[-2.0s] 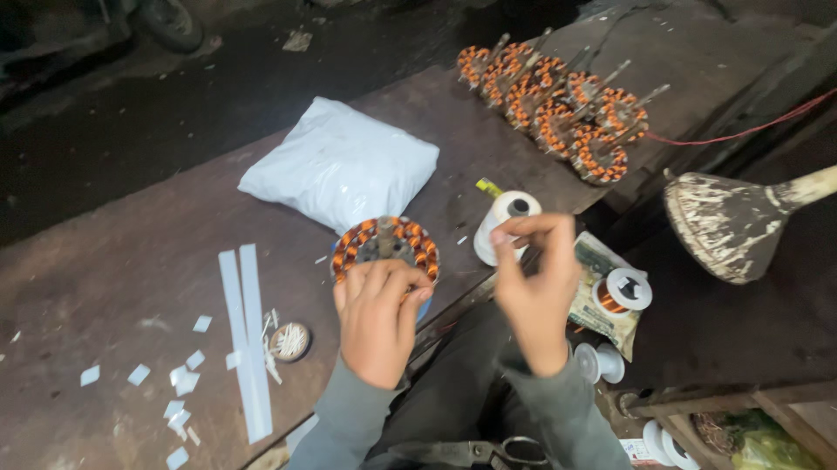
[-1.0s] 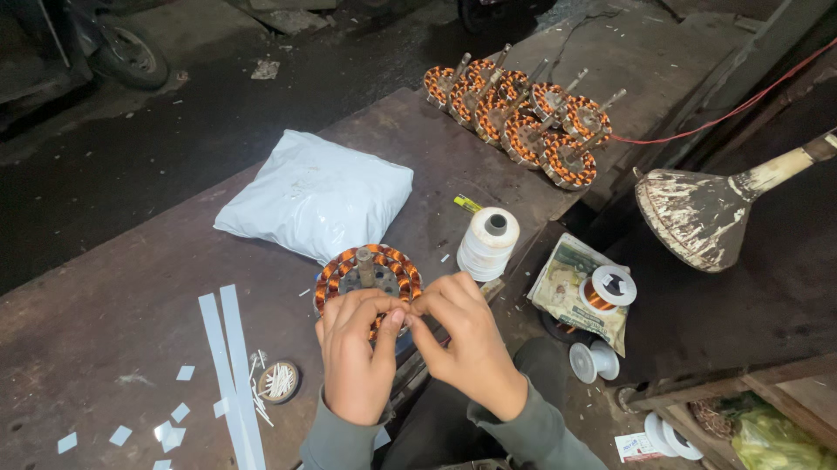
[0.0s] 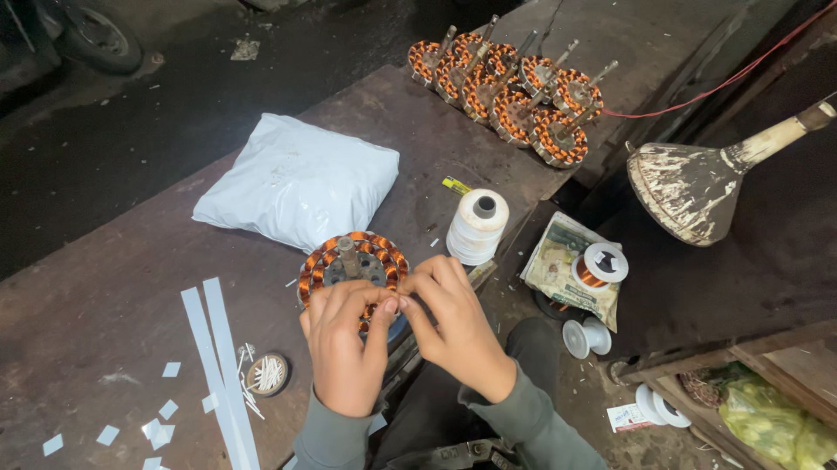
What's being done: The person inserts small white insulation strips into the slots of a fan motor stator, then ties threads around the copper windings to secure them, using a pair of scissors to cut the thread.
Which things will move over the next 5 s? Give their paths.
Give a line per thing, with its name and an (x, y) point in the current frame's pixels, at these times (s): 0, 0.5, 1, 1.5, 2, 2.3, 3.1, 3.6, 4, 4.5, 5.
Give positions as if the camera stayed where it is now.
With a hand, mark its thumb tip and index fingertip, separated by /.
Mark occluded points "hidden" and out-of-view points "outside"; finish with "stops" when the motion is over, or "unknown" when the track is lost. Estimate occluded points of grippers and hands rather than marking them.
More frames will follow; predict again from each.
left hand: (391, 303)/(390, 300) (388, 306)/(387, 293) (361, 344)/(328, 330) (369, 376)/(365, 363) (371, 331)/(371, 318) (369, 327)/(382, 316) (352, 305)/(350, 294) (407, 295)/(402, 285) (345, 271)/(352, 264) (358, 281)/(364, 271) (361, 267)/(372, 260)
right hand: (405, 302)/(405, 292) (397, 308)/(397, 305) (414, 329)/(414, 323) (389, 326)/(383, 334) (398, 316)/(401, 313) (385, 335)/(390, 328) (424, 296)/(429, 293) (402, 278)/(378, 251) (374, 223)/(339, 190) (383, 228)/(357, 206) (384, 233)/(367, 219)

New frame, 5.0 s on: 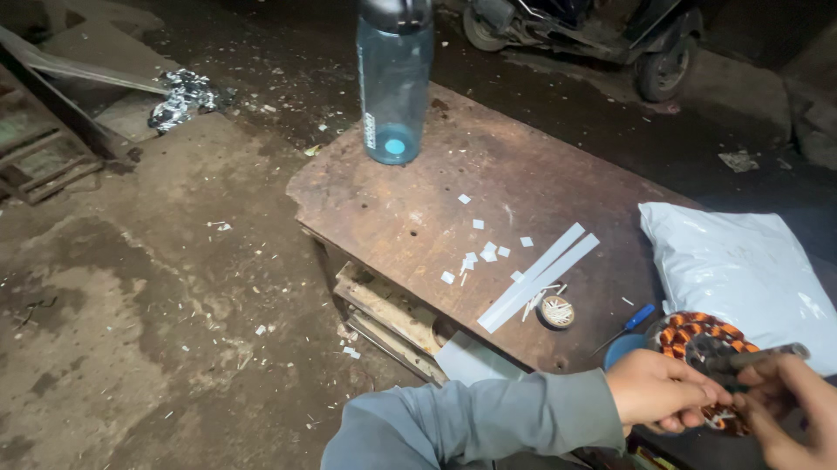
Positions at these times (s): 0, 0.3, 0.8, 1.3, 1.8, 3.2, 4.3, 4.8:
copper-wound fan stator: (706, 360) (706, 360) (706, 360) (706, 360) (706, 360) (706, 360) (608, 191) (505, 155)
left hand: (713, 391)/(722, 401) (704, 397)/(716, 404) (703, 387)/(716, 401) (704, 397)/(715, 396) (710, 406)/(724, 393) (721, 329)/(727, 319) (635, 152)/(633, 135) (515, 129)/(512, 115)
right hand: (739, 403)/(748, 379) (735, 402)/(740, 370) (723, 419)/(735, 388) (740, 406)/(755, 380) (728, 403)/(751, 389) outside outside outside

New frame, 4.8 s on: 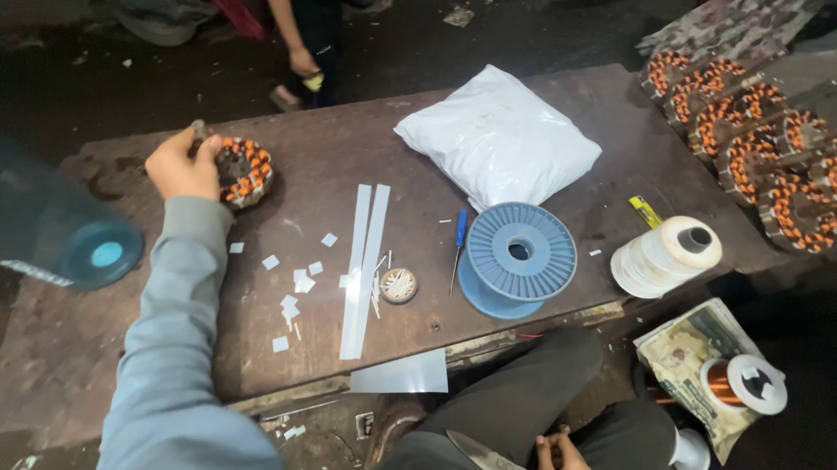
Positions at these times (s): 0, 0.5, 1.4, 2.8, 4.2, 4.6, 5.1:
copper-wound fan stator: (232, 171) (266, 177) stops
white plastic bag: (498, 138) (498, 138) (524, 133) outside outside stops
metal scissors: (484, 456) (484, 456) (484, 456) outside outside outside outside
left hand: (216, 140)/(200, 127) (189, 151)/(167, 128) (505, 134)/(523, 119) outside outside/(527, 465) outside (499, 348)/(508, 335)
right hand: (537, 417)/(542, 433) (538, 444)/(542, 451) outside outside outside outside outside

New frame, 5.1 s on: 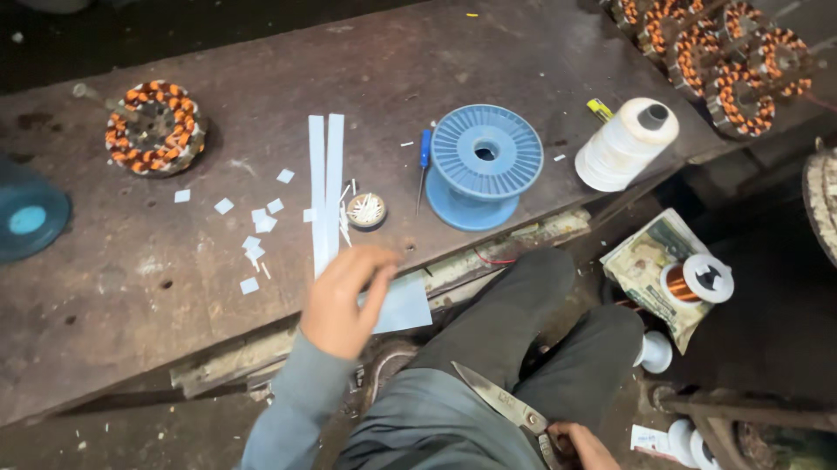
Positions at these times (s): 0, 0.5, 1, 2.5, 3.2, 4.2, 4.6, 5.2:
copper-wound fan stator: (741, 104) (741, 104) (741, 104) (392, 125) (354, 140) (364, 160) (366, 158) (372, 166)
left hand: (388, 271)/(392, 255) (438, 323)/(439, 316) (488, 324)/(484, 323) (479, 321)/(477, 320) (486, 320)/(478, 317) (485, 311)/(483, 308) stops
right hand: (558, 443)/(548, 423) (593, 359)/(592, 351) (670, 42)/(697, 33) (399, 58)/(421, 62) (349, 72)/(386, 90) (359, 128)/(370, 101) (379, 144)/(375, 86) (384, 168)/(394, 106)

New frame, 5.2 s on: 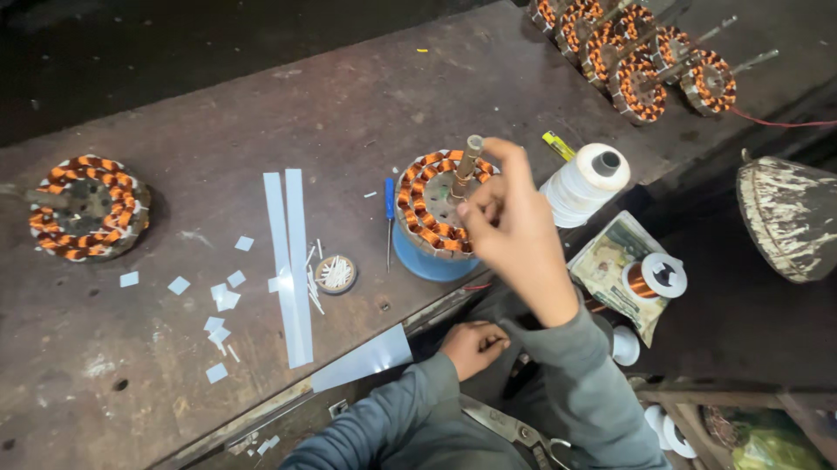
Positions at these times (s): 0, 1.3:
right hand: (460, 208)/(482, 147) (447, 196)/(467, 127)

